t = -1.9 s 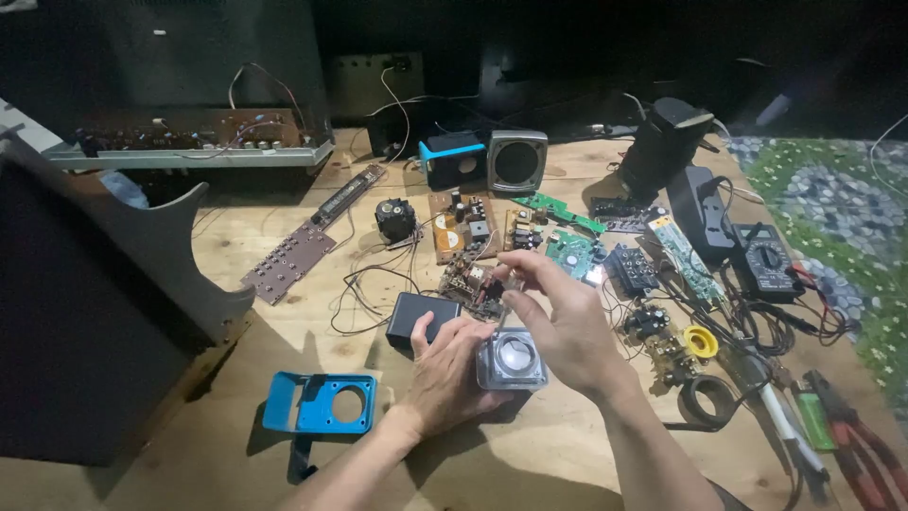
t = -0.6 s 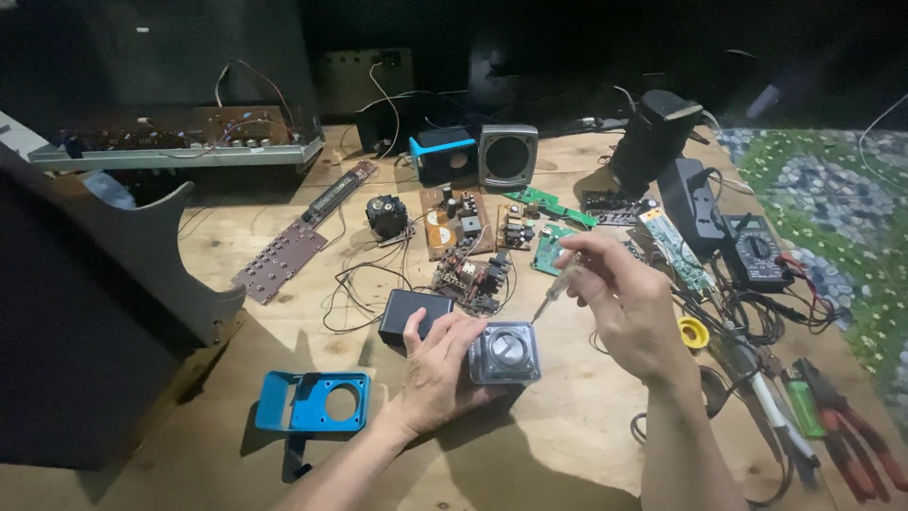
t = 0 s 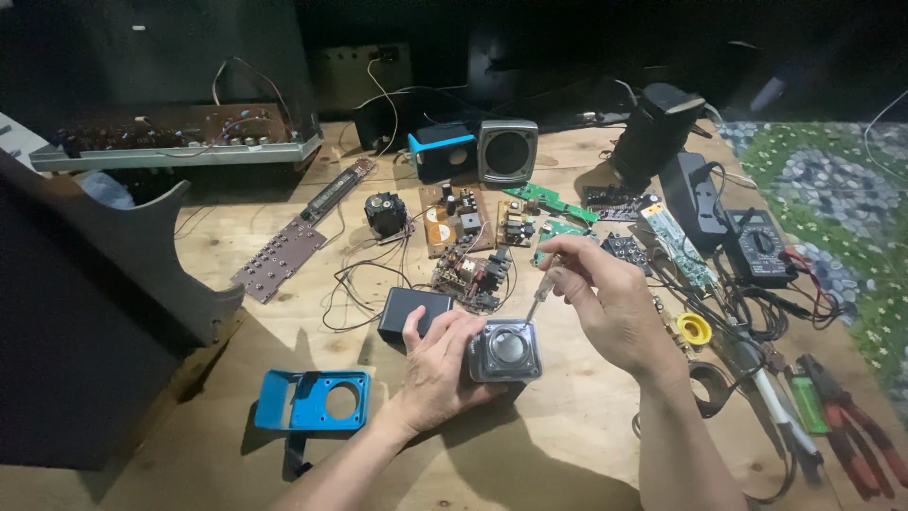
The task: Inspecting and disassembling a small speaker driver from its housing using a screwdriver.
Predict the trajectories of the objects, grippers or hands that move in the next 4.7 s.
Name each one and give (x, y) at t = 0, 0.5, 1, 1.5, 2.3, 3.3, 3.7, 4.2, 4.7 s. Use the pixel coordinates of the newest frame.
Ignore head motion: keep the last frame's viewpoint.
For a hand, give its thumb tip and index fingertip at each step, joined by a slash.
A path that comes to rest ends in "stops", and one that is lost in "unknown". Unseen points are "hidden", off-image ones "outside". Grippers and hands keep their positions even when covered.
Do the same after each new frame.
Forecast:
clear-handled screwdriver: (543, 290) (545, 296) (532, 313) (536, 315) (548, 303) (551, 299) (535, 299) stops
right hand: (556, 272)/(542, 250) (543, 262)/(530, 266) (554, 272)/(571, 317) (540, 249)/(526, 284) (587, 226)/(562, 249) (592, 222)/(572, 238) (540, 248)/(536, 261) (530, 269)/(535, 261) (525, 267)/(529, 262)

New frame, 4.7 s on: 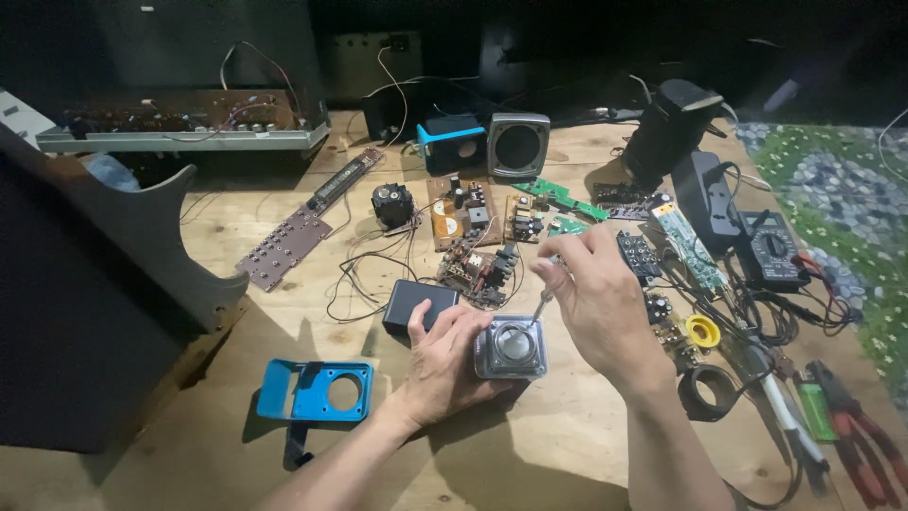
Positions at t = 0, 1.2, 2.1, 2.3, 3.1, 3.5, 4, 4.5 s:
clear-handled screwdriver: (548, 292) (550, 293) (547, 292) (546, 292) (551, 286) (551, 288) (557, 284) (601, 282)
right hand: (537, 264)/(541, 258) (546, 265)/(543, 254) (539, 269)/(540, 245) (550, 271)/(544, 238) (561, 268)/(551, 239) (558, 272)/(550, 243) (566, 270)/(559, 243) (613, 254)/(609, 223)

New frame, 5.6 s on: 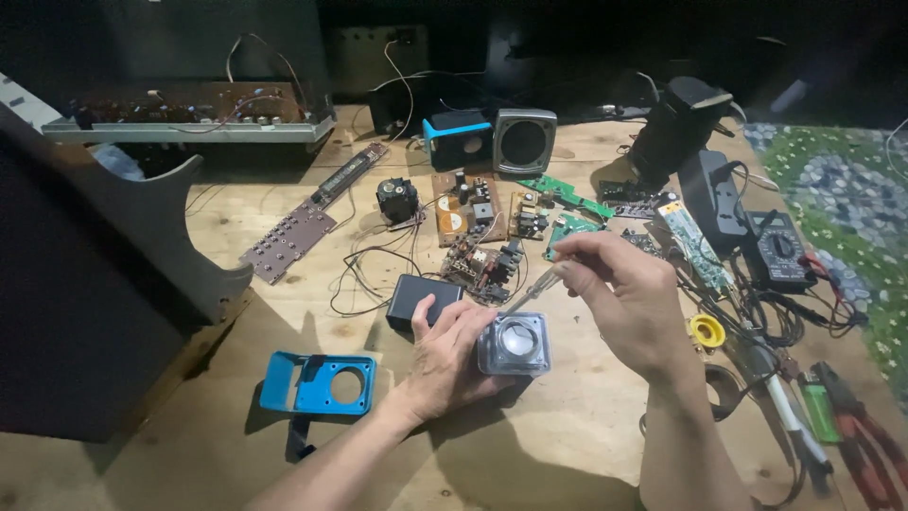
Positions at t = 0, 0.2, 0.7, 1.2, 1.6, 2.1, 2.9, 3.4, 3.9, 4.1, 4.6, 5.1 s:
clear-handled screwdriver: (535, 288) (534, 287) (530, 288) (526, 293) (518, 295) (513, 297) (513, 296) (512, 299) (508, 302) (513, 299) stops
right hand: (566, 264)/(555, 249) (561, 262)/(552, 248) (556, 262)/(547, 246) (545, 271)/(534, 261) (532, 276)/(518, 259) (525, 285)/(513, 259) (519, 278)/(517, 265) (517, 277)/(521, 267) (512, 286)/(510, 269) (523, 282)/(510, 262) (523, 279)/(513, 254) (525, 279)/(513, 250)

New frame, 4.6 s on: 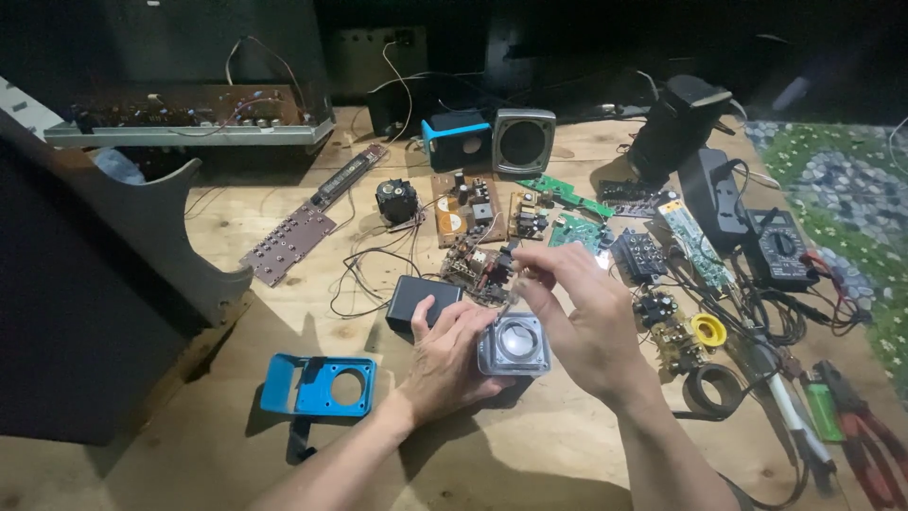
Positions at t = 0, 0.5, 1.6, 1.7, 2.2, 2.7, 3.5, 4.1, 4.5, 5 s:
clear-handled screwdriver: (512, 295) (514, 296) (588, 278) (596, 279) (596, 270) (574, 316) (566, 323) (565, 327) (565, 318) (553, 340)
right hand: (520, 280)/(510, 255) (522, 280)/(510, 251) (603, 257)/(607, 219) (604, 255)/(608, 216) (602, 251)/(599, 218) (590, 300)/(581, 280) (576, 308)/(561, 286) (575, 321)/(549, 303) (578, 303)/(554, 282) (571, 269)/(549, 329)

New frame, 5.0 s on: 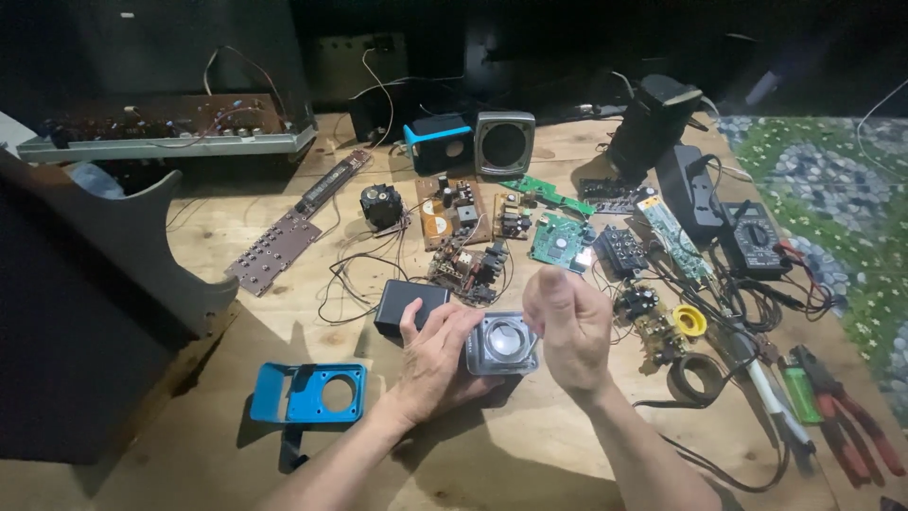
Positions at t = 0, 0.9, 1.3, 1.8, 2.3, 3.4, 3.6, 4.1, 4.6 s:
clear-handled screwdriver: (538, 336) (531, 351) (535, 344) (535, 341) (538, 341) (547, 317) (542, 317) (545, 329) (543, 321)
right hand: (553, 266)/(534, 325) (522, 322)/(527, 364) (556, 258)/(524, 286) (564, 254)/(530, 277) (562, 254)/(531, 283) (523, 318)/(534, 295) (526, 327)/(533, 307) (535, 305)/(534, 298) (544, 320)/(533, 297)

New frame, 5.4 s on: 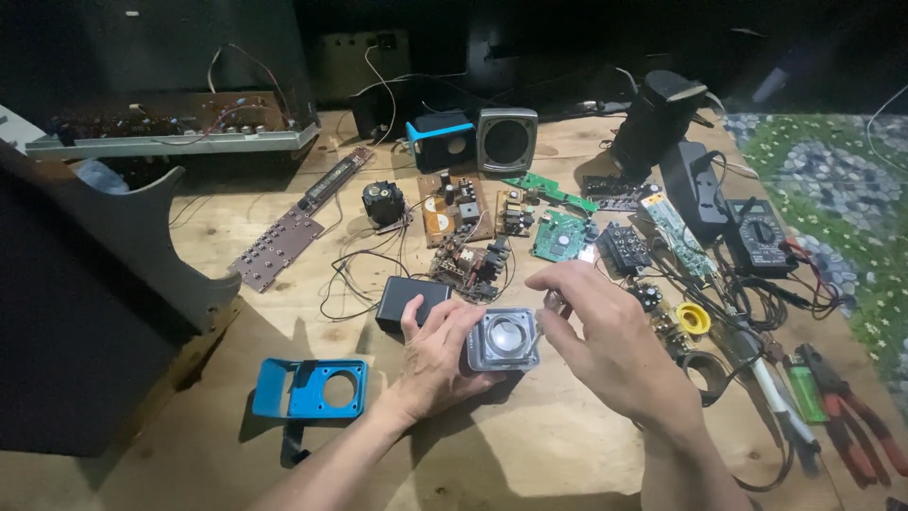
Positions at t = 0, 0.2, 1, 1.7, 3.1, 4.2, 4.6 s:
right hand: (543, 310)/(529, 288) (525, 312)/(528, 277) (540, 309)/(530, 276) stops

